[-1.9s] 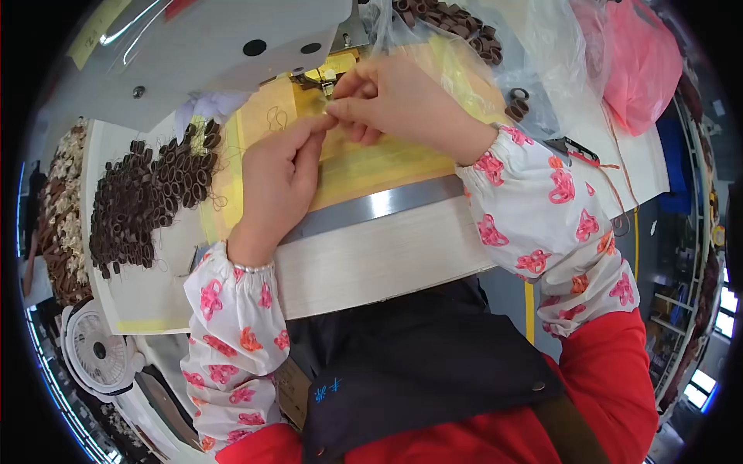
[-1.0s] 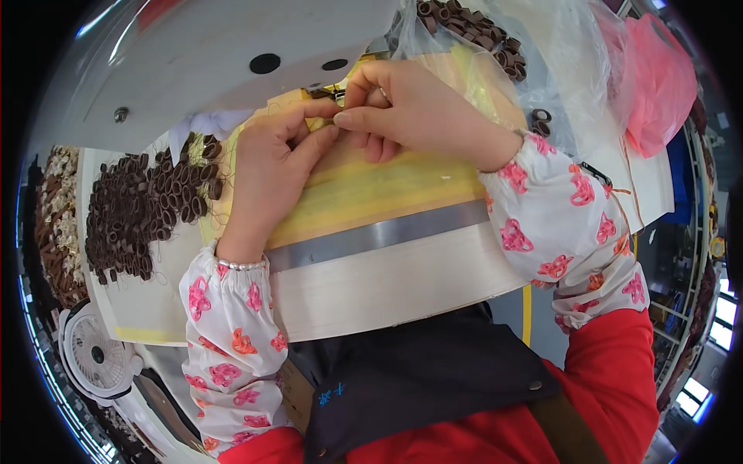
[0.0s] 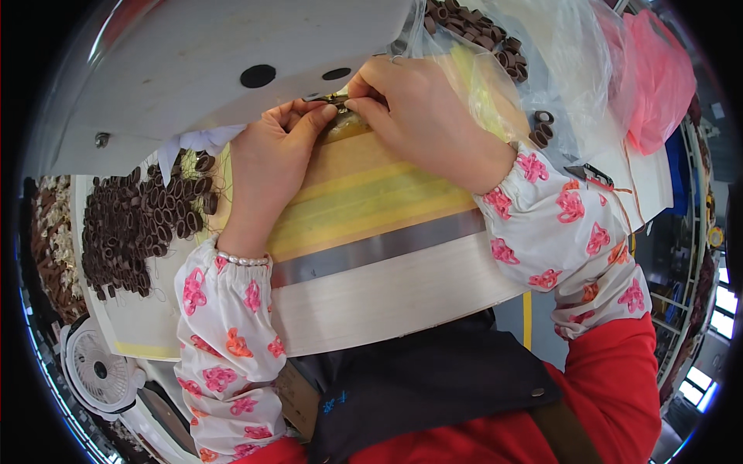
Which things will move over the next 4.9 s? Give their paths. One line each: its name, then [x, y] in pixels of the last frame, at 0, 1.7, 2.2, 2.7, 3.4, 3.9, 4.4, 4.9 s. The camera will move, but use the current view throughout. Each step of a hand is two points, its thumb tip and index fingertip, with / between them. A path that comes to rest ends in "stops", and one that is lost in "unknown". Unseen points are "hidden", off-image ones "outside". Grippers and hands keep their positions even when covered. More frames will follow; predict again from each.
small brown leather loop: [340, 103] [242, 168] hidden hidden hidden hidden hidden hidden
small brown leather loop: [543, 117] [540, 120] [543, 111] [539, 88] [340, 127] [336, 124] [333, 123] [338, 105]
left hand: [330, 107]/[318, 116] [213, 172]/[211, 183] [313, 119]/[295, 96] [313, 122]/[314, 117] [307, 143]/[316, 138] [341, 146]/[332, 145] [330, 133]/[319, 126] [329, 108]/[318, 110]
right hand: [358, 97]/[365, 93] [545, 108]/[541, 101] [545, 109]/[537, 95] [537, 96]/[521, 76] [352, 134]/[344, 112] [349, 159]/[329, 140] [347, 127]/[353, 112] [352, 98]/[355, 89]

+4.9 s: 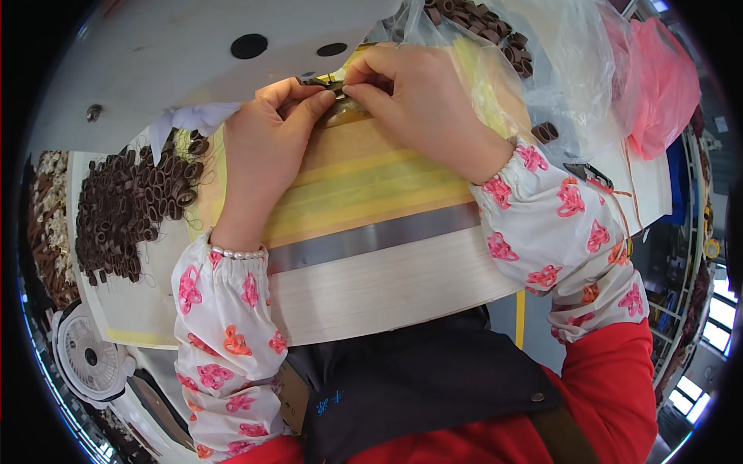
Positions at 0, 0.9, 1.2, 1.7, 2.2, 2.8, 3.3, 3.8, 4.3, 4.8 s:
small brown leather loop: [338, 89] [341, 88] [337, 91] hidden hidden [337, 96] [338, 91] [333, 92] [336, 91] [314, 120]
small brown leather loop: [541, 135] [541, 135] [541, 135] [541, 135] [541, 135] [541, 135] [541, 135] [541, 135] [541, 135] [484, 120]
left hand: [329, 93]/[318, 96] [325, 93]/[318, 100] [325, 93]/[314, 99] [309, 147]/[323, 135] [325, 128]/[328, 129] [330, 105]/[317, 110] [327, 96]/[315, 106] [325, 96]/[311, 104] [323, 96]/[312, 105] [299, 136]/[279, 154]
right hand: [353, 84]/[356, 75] [354, 86]/[372, 85] [351, 87]/[370, 82] [328, 114]/[343, 105] [349, 175]/[356, 160] [349, 92]/[357, 81] [363, 85]/[369, 84] [357, 88]/[370, 83] [353, 90]/[364, 82] [522, 103]/[524, 89]

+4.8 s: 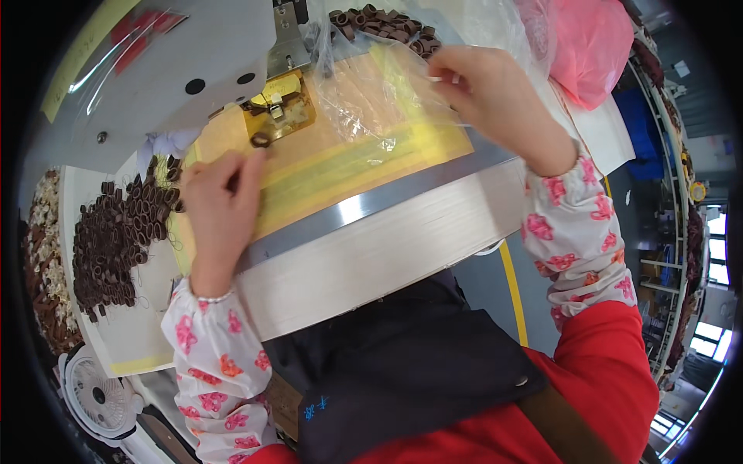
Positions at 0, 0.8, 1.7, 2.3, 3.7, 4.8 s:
small brown leather loop: [260, 140] [199, 161] [199, 161] hidden hidden hidden
small brown leather loop: [396, 105] [299, 119] [288, 121] [281, 123] [280, 112] [292, 138]
left hand: [251, 157]/[238, 175] [265, 133]/[248, 115] [280, 137]/[277, 139] [277, 126]/[266, 128] [270, 120]/[262, 126] [259, 147]/[266, 134]
right hand: [435, 84]/[434, 72] [316, 123]/[303, 114] [290, 152]/[267, 136] [293, 117]/[292, 107] [291, 105]/[301, 96] [289, 145]/[291, 135]

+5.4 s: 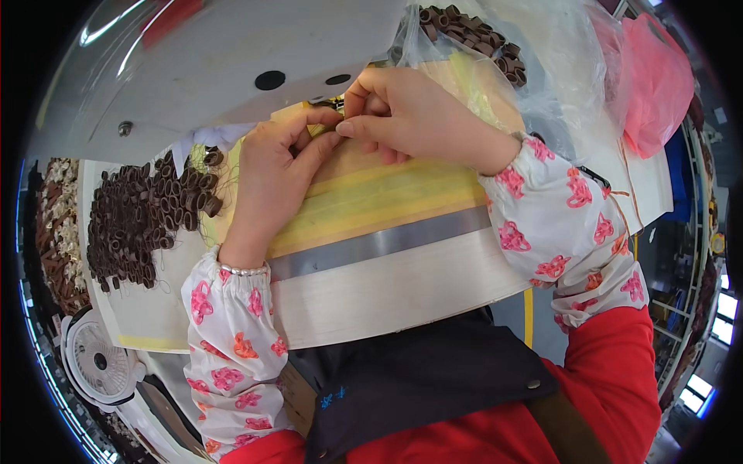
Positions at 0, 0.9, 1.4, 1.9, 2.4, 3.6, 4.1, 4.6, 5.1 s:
small brown leather loop: [355, 132] [343, 119] [340, 108] [345, 108] [342, 107] [244, 174] [236, 173] stops
small brown leather loop: [534, 139] [534, 139] [534, 139] [534, 139] [534, 139] [531, 136] [375, 116] [363, 119] [363, 115]
left hand: [332, 136]/[331, 125] [335, 130]/[327, 126] [333, 117]/[321, 121] [332, 113]/[321, 125] [331, 117]/[320, 126] [227, 177]/[221, 188] [319, 130]/[304, 99] [188, 156]/[180, 143] [230, 150]/[222, 132]
right hand: [348, 134]/[358, 121] [359, 121]/[363, 107] [362, 104]/[365, 100] [367, 106]/[371, 100] [363, 103]/[369, 99] [531, 139]/[537, 125] [372, 120]/[359, 107] [371, 123]/[359, 115] [369, 124]/[361, 106]

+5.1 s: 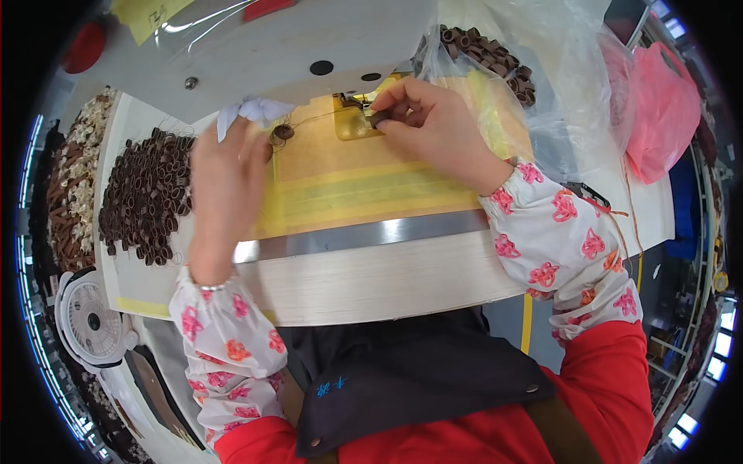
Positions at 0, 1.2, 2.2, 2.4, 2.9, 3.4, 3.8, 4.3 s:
small brown leather loop: [381, 118] hidden [364, 111] [363, 110] [357, 110] [361, 111] [365, 137] [372, 182]
left hand: [256, 137]/[250, 120] [361, 142]/[354, 137] [355, 113]/[345, 115] [352, 111]/[343, 115] [348, 113]/[339, 115] [351, 113]/[335, 120] [350, 154]/[358, 145] [352, 147]/[357, 142]
right hand: [386, 128]/[380, 111] [375, 151]/[365, 131] [377, 109]/[381, 100] [378, 108]/[382, 99] [378, 104]/[384, 105] [379, 107]/[388, 109] [365, 128]/[377, 117] [369, 189]/[369, 172]

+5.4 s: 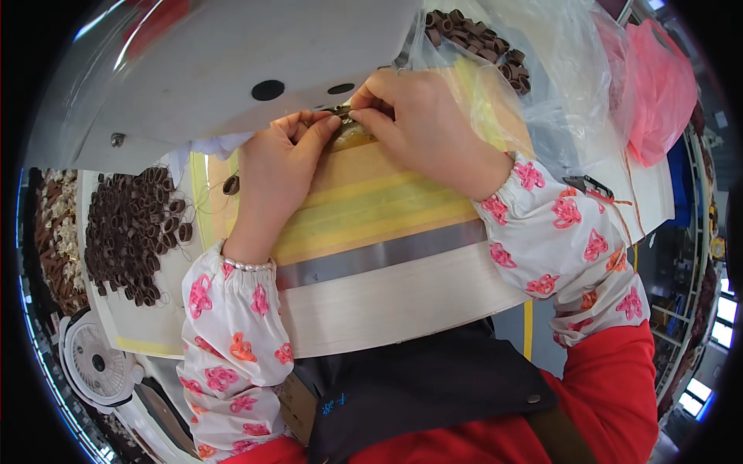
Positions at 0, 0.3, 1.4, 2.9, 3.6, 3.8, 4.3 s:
small brown leather loop: hidden hidden hidden [361, 129] [318, 154] [323, 154] [326, 166]
left hand: [334, 120]/[324, 129] [332, 119]/[323, 128] [322, 120]/[314, 129] [320, 132]/[305, 112] [342, 152]/[339, 143] [344, 157]/[340, 146] [348, 165]/[337, 157]
right hand: [359, 110]/[365, 104] [365, 109]/[374, 109] [350, 113]/[367, 110] [359, 141]/[352, 130] [349, 165]/[333, 139] [352, 166]/[335, 139] [351, 171]/[342, 151]

